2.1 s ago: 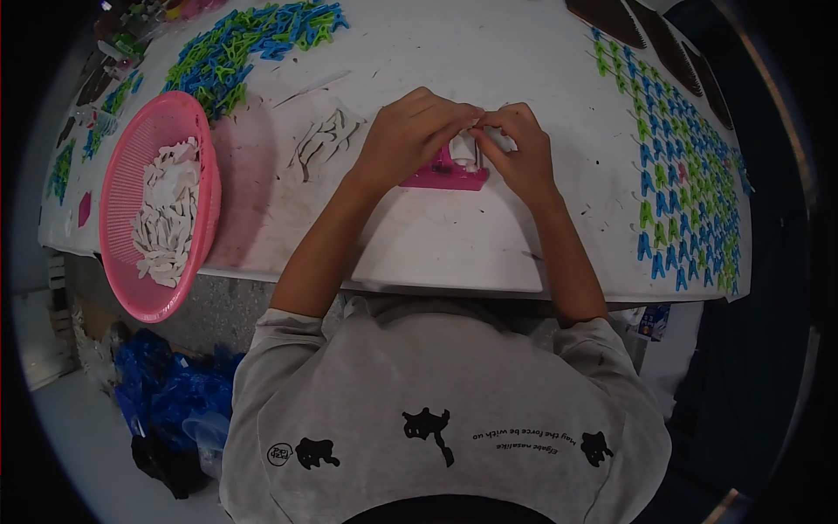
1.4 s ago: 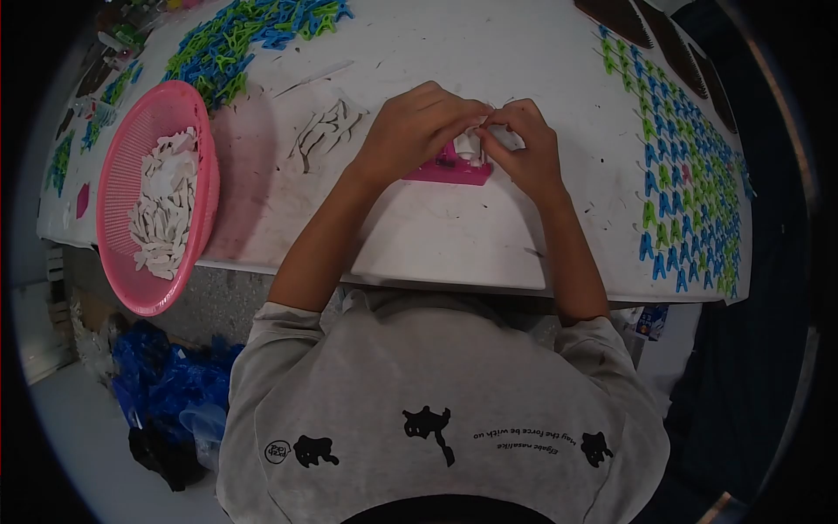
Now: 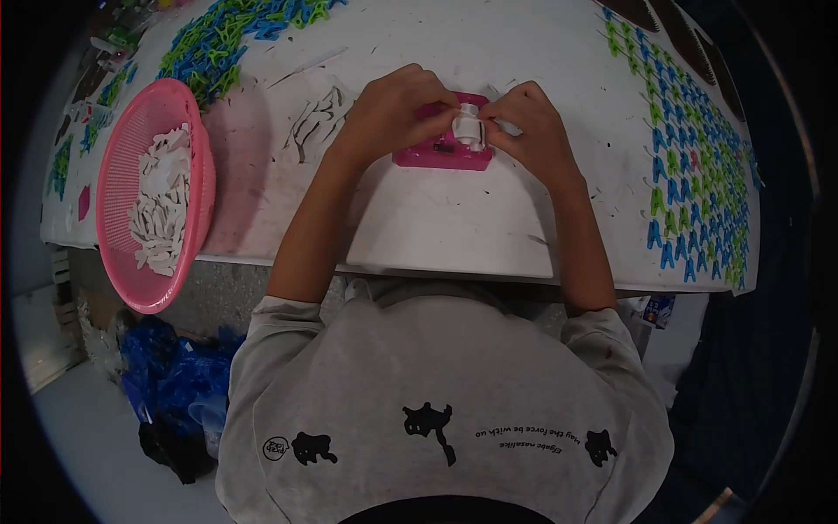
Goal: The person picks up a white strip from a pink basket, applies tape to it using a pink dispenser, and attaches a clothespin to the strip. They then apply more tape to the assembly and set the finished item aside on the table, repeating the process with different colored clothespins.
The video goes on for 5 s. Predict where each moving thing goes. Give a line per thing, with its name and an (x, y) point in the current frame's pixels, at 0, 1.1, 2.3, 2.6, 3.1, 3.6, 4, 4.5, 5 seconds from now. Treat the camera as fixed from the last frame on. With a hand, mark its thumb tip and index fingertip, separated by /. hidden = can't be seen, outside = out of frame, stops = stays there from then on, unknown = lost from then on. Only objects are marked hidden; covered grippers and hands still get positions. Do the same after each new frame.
white strip: (469, 115) (463, 98) (263, 36) (269, 34) (353, 46) (558, 184) (583, 207) (574, 205) (572, 207)
blue clothespin: hidden hidden hidden (335, 3) (491, 11) (593, 226) (591, 235) (585, 231) (584, 231)
left hand: (446, 115)/(450, 104) (454, 116)/(448, 109) (261, 39)/(258, 41) (271, 38)/(267, 40) (344, 45)/(347, 42) (535, 182)/(546, 160) (560, 218)/(575, 198) (548, 213)/(565, 194) (550, 216)/(566, 197)
right hand: (491, 128)/(485, 115) (470, 101)/(451, 80) (366, 19)/(342, 5) (336, 14)/(328, 2) (484, 17)/(480, 5) (589, 249)/(591, 204) (587, 256)/(590, 213) (578, 248)/(583, 206) (577, 250)/(579, 208)

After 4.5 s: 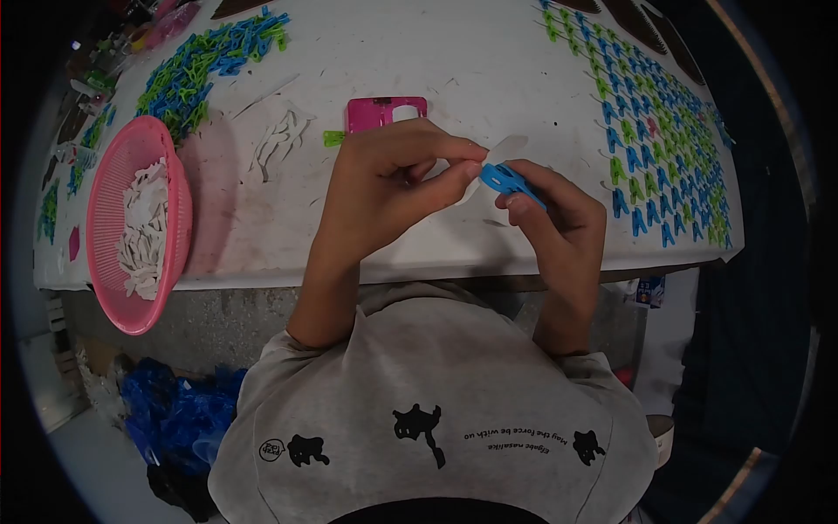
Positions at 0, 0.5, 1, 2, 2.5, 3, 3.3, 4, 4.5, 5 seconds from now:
white strip: (491, 161) (489, 163) (489, 165) (480, 161) (423, 110) (400, 119) (400, 119) (405, 125) (408, 127) (420, 125)
blue clothespin: (511, 185) (510, 185) (510, 186) (499, 180) (449, 116) (419, 110) (418, 110) (420, 116) (423, 118) (436, 120)
left hand: (466, 172)/(477, 150) (468, 174)/(478, 153) (467, 176)/(476, 156) (460, 170)/(468, 152) (403, 120)/(409, 105) unknown
right hand: (506, 201)/(504, 163) (505, 204)/(501, 165) (505, 201)/(501, 168) (498, 190)/(490, 165) (432, 129)/(435, 109) (409, 117)/(402, 101) (411, 118)/(399, 102) (418, 124)/(402, 110) (424, 126)/(405, 112) (436, 127)/(423, 114)

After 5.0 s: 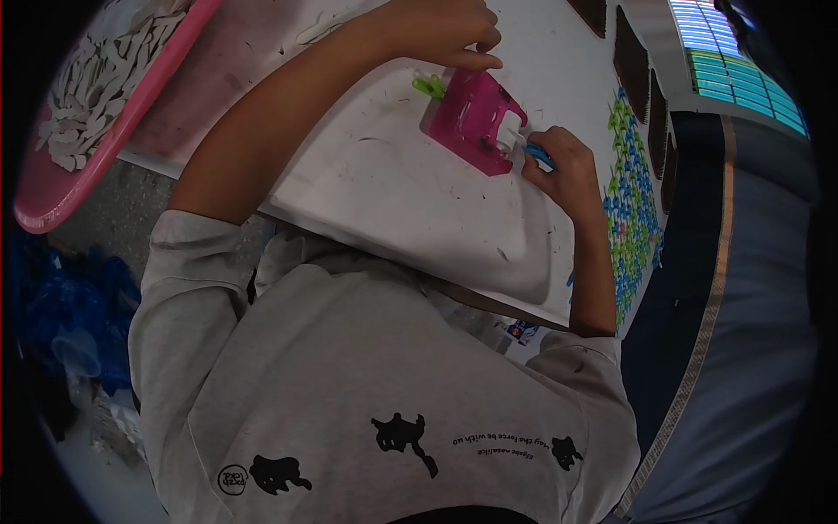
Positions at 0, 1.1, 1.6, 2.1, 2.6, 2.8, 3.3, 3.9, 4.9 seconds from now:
white strip: (520, 145) (565, 153) (608, 159) (599, 159) (614, 140) (613, 143) (610, 143) (607, 143) (613, 153)
blue clothespin: (538, 155) (583, 165) (606, 167) (594, 166) (615, 148) (613, 151) (611, 149) (609, 151) (612, 161)
right hand: (530, 157)/(533, 141) (566, 164)/(575, 148) (600, 172)/(603, 164) (596, 170)/(590, 166) (616, 149)/(610, 157) (614, 150)/(608, 158) (611, 148)/(606, 157) (606, 146)/(603, 158) (607, 162)/(604, 168)

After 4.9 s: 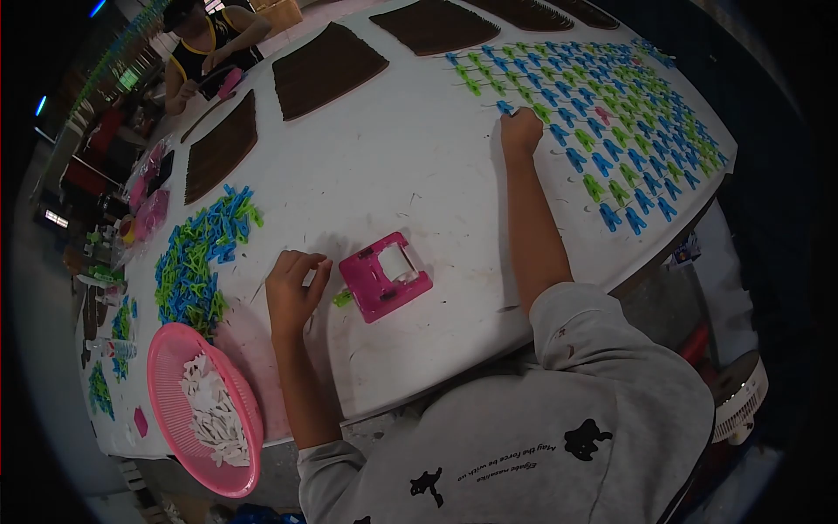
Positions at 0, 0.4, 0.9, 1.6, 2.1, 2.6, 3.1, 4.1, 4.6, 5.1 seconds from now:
white strip: hidden hidden hidden hidden hidden hidden (288, 279) (361, 250) (368, 254) (372, 255)
left hand: (325, 262)/(321, 261) (325, 263)/(319, 261) (326, 264)/(320, 262) (325, 263)/(319, 261) (310, 261)/(306, 260) (254, 270)/(251, 273) (288, 287)/(288, 273) (344, 262)/(333, 248) (358, 269)/(347, 256) (364, 268)/(359, 260)
right hand: (506, 117)/(513, 120) (511, 115)/(516, 118) (512, 113)/(517, 116) (511, 113)/(518, 115) (508, 113)/(518, 117) (498, 118)/(515, 126) (462, 153)/(486, 128) (388, 257)/(375, 244) stops

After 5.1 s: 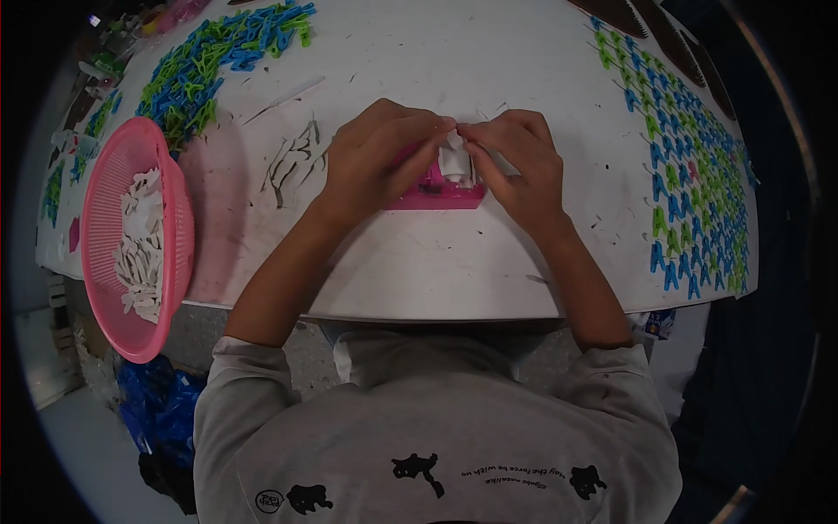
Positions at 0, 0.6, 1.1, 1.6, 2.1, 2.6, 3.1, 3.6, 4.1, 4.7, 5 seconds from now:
white strip: (454, 131) (460, 139) (458, 141) (455, 143) (453, 143) (457, 144) (462, 145) (472, 144) (456, 134) (394, 87) (259, 61)
left hand: (435, 140)/(444, 124) (437, 143)/(458, 128) (440, 143)/(449, 128) (434, 144)/(441, 131) (430, 149)/(438, 137) (430, 153)/(437, 136) (432, 151)/(432, 138) (441, 152)/(438, 143) (441, 150)/(434, 148) (395, 109)/(385, 95) (255, 63)/(254, 62)
right hand: (473, 145)/(466, 130) (473, 146)/(468, 132) (471, 146)/(466, 134) (475, 148)/(465, 133) (479, 148)/(469, 135) (486, 154)/(473, 137) (489, 155)/(479, 139) (500, 154)/(486, 129) (468, 135)/(431, 87) (397, 98)/(338, 47) outside

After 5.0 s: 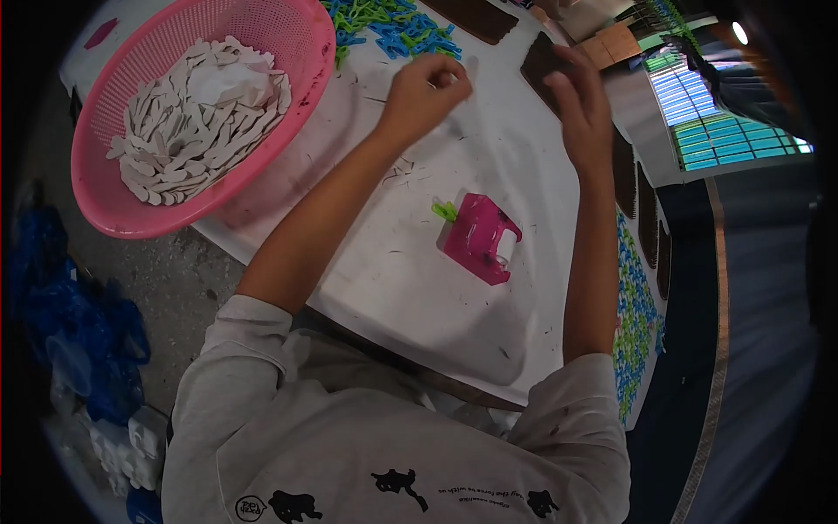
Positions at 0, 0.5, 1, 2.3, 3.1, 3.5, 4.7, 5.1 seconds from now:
white strip: (469, 89) (439, 61) (544, 184) (543, 234) (542, 235) (542, 238) (543, 243) (531, 233)
green clothespin: hidden (475, 74) (571, 237) (554, 250) (554, 251) (554, 253) (547, 258) (545, 245)
left hand: (468, 88)/(462, 84) (434, 67)/(433, 70) (536, 182)/(538, 177) (529, 231)/(537, 223) (528, 231)/(534, 224) (527, 235)/(534, 227) (526, 241)/(540, 233) (524, 230)/(533, 225)
right hand: (544, 81)/(549, 48) (460, 76)/(473, 73) (575, 242)/(582, 231) (551, 264)/(562, 242) (551, 265)/(562, 242) (551, 265)/(560, 244) (537, 262)/(545, 245) (531, 248)/(541, 232)

